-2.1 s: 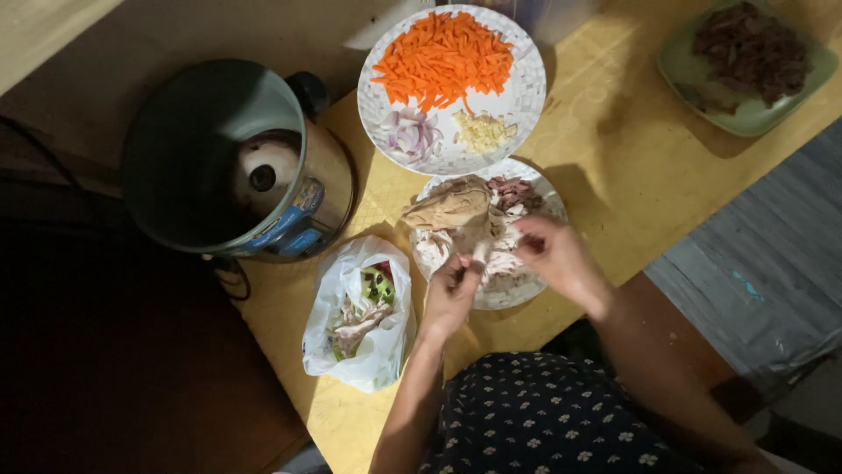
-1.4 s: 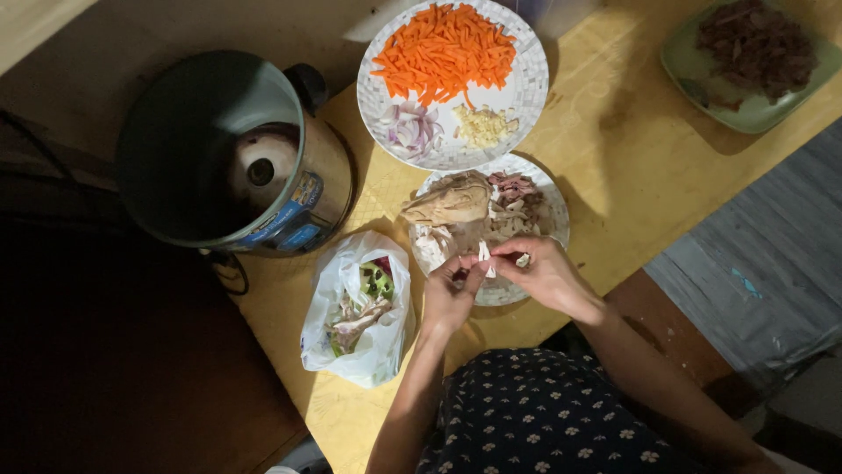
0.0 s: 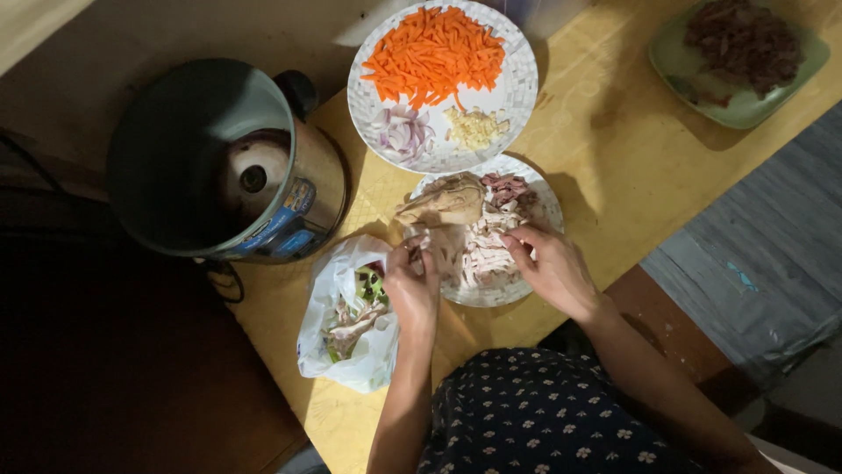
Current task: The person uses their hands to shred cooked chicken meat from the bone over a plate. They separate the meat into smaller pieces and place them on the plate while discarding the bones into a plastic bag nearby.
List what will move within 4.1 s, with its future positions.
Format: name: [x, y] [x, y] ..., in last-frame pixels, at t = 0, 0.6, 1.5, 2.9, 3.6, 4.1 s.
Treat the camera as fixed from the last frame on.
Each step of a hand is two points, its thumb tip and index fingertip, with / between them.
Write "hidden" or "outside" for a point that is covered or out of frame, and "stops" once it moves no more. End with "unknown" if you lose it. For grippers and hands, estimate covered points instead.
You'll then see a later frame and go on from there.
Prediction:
small piece of white chicken: [420, 250] [473, 252] [495, 251] [463, 249] [461, 271] [451, 251]
left hand: [431, 256]/[427, 245] [467, 251]/[463, 234] [500, 260]/[491, 250] [466, 261]/[466, 241] [471, 273]/[474, 275] [447, 253]/[455, 248]
right hand: [509, 248]/[505, 246] [491, 273]/[481, 249] [504, 259]/[498, 247] [481, 263]/[474, 236] [503, 244]/[503, 240] [483, 259]/[466, 239]

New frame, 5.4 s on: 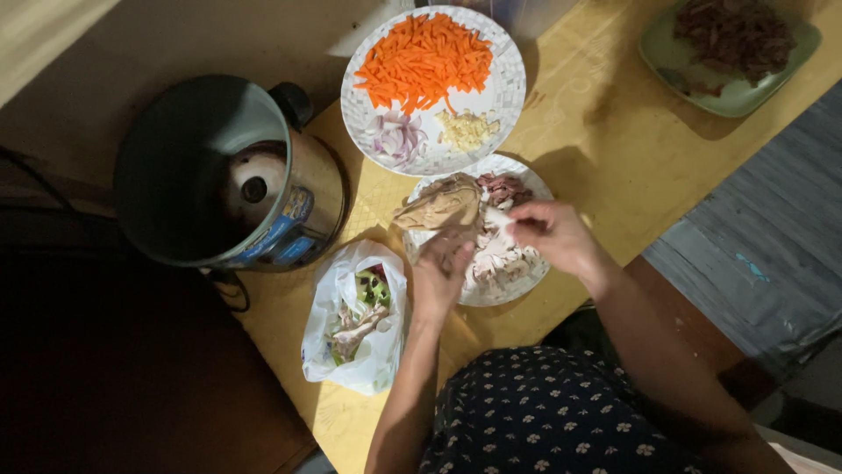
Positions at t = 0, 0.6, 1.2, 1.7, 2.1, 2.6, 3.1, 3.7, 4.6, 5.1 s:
small piece of white chicken: [497, 220] [496, 248] hidden hidden hidden hidden hidden hidden hidden hidden
small piece of white chicken: hidden hidden hidden hidden [430, 249] [451, 237] [479, 247] [454, 255] [460, 245] [492, 245]
left hand: [484, 235]/[475, 229] [494, 266]/[490, 265] [454, 258]/[456, 249] [454, 254]/[459, 240] [457, 256]/[443, 262] [456, 252]/[450, 242] [483, 264]/[471, 253] [455, 261]/[450, 252] [460, 258]/[458, 254] [495, 257]/[483, 250]
right hand: [516, 241]/[509, 223] [514, 228]/[508, 218] [518, 231]/[509, 221] [511, 249]/[495, 233] [501, 248]/[485, 244] [480, 252]/[472, 247] [480, 268]/[485, 260] [529, 216]/[532, 207] [494, 241]/[504, 246] [499, 255]/[517, 261]

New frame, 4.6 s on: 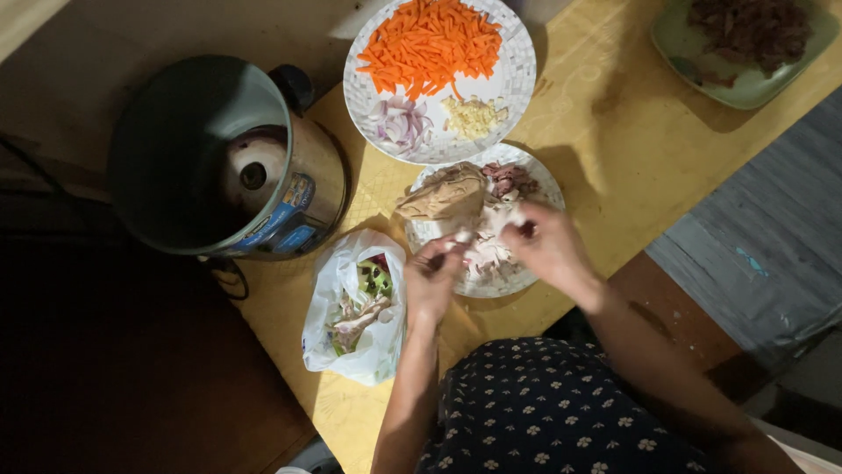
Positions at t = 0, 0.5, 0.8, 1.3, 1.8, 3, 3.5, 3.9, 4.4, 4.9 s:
large bone-in cooked chicken piece: [443, 194] [443, 194] [443, 194] [443, 194] [443, 194] [443, 194] [443, 194] [443, 194] [454, 193] [461, 213]
small piece of white chicken: [462, 238] [495, 239] [493, 239] [469, 243] [485, 245] [486, 275] [464, 276] hidden hidden hidden
left hand: [462, 251]/[460, 247] [498, 251]/[486, 244] [490, 259]/[486, 257] [476, 250]/[475, 246] [482, 269]/[480, 263] [485, 286]/[486, 276] [464, 278]/[466, 286] [477, 255]/[470, 255] [446, 225]/[424, 187] [457, 241]/[430, 231]
right hand: [497, 234]/[507, 240] [502, 250]/[520, 255] [492, 264]/[511, 267] [508, 252]/[494, 238] [485, 258]/[493, 253] [489, 288]/[493, 283] [512, 254]/[510, 249] [503, 246]/[505, 234] [514, 237]/[502, 229] [483, 241]/[474, 216]

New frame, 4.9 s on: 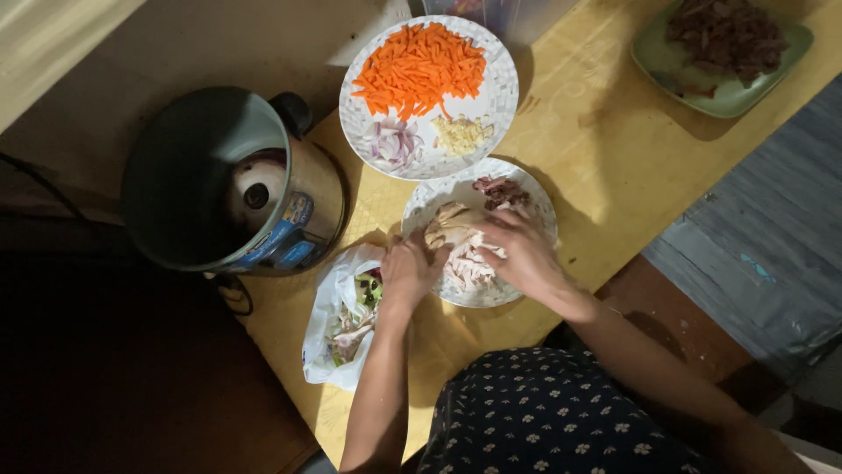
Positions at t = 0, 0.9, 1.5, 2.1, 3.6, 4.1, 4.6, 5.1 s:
large bone-in cooked chicken piece: [454, 225] [479, 234] [455, 239] [443, 241] [487, 245] [478, 247] [470, 261] [479, 266]
left hand: [452, 253]/[426, 244] [459, 245]/[461, 237] [464, 250]/[456, 249] [456, 260]/[448, 258] [471, 262]/[482, 261] [454, 260]/[464, 256] [474, 270]/[459, 261] [466, 282]/[464, 271]
right hand: [476, 252]/[467, 227] [506, 258]/[485, 215] [470, 269]/[476, 239] [432, 256]/[457, 227] [486, 249]/[495, 225] [472, 248]/[479, 225] [491, 273]/[478, 233] [494, 282]/[495, 244]

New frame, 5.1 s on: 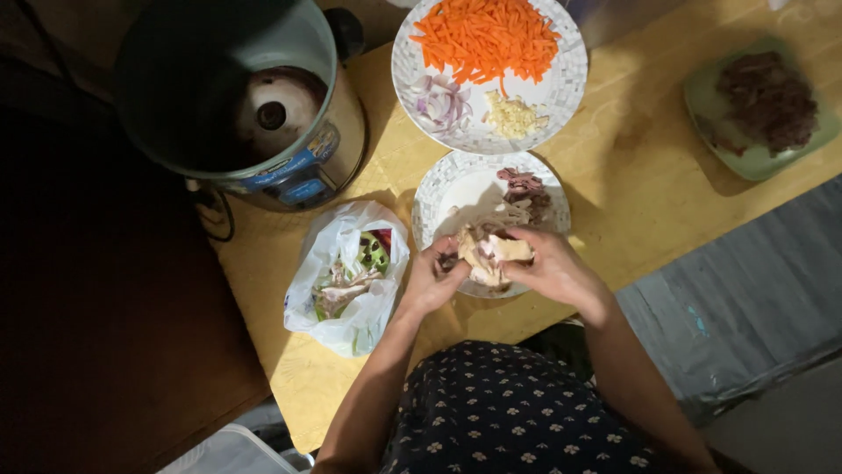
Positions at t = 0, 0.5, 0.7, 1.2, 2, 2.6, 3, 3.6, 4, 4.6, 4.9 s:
large bone-in cooked chicken piece: [489, 254] [487, 249] [486, 241] [462, 234] [422, 239] [469, 250] [466, 240] [429, 242] [454, 250] [464, 272] [464, 276]
boneless chicken breast chunk: hidden hidden hidden [536, 210] [632, 174] [496, 186] stops
left hand: [468, 267]/[470, 255] [464, 261]/[465, 251] [460, 252]/[459, 239] [452, 253]/[442, 234] [417, 258]/[411, 245] [464, 256]/[470, 233] [459, 210]/[472, 205] [433, 207]/[458, 225] [449, 217]/[466, 232] [467, 235]/[490, 266] [470, 239]/[492, 266]
right hand: [498, 274]/[507, 236] [517, 251]/[522, 240] [522, 235]/[526, 227] [548, 213]/[551, 216] [655, 186]/[654, 186] [522, 188]/[537, 164] [506, 235]/[490, 217] [511, 219]/[509, 214] [481, 245]/[484, 224] [495, 266]/[496, 240] [492, 265]/[493, 240]

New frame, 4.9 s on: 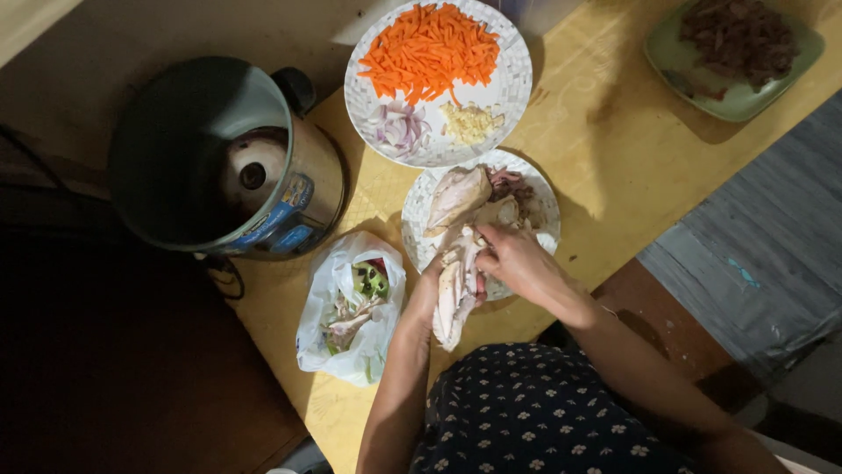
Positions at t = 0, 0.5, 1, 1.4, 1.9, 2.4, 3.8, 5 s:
large bone-in cooked chicken piece: [457, 286] [449, 290] [435, 271] [432, 274] [456, 279] [484, 241] [505, 250] [511, 235]
left hand: [456, 248]/[482, 270] [455, 263]/[479, 285] [423, 248]/[453, 269] [413, 252]/[447, 274] [463, 248]/[492, 261] [498, 254]/[486, 220] [494, 259]/[491, 254] [446, 236]/[445, 239]
right hand: [480, 269]/[478, 244] [492, 268]/[489, 250] [503, 212]/[495, 186] [494, 222]/[484, 207] [488, 243]/[484, 240] [496, 239]/[506, 229] [516, 228]/[517, 218] [556, 205]/[556, 197]

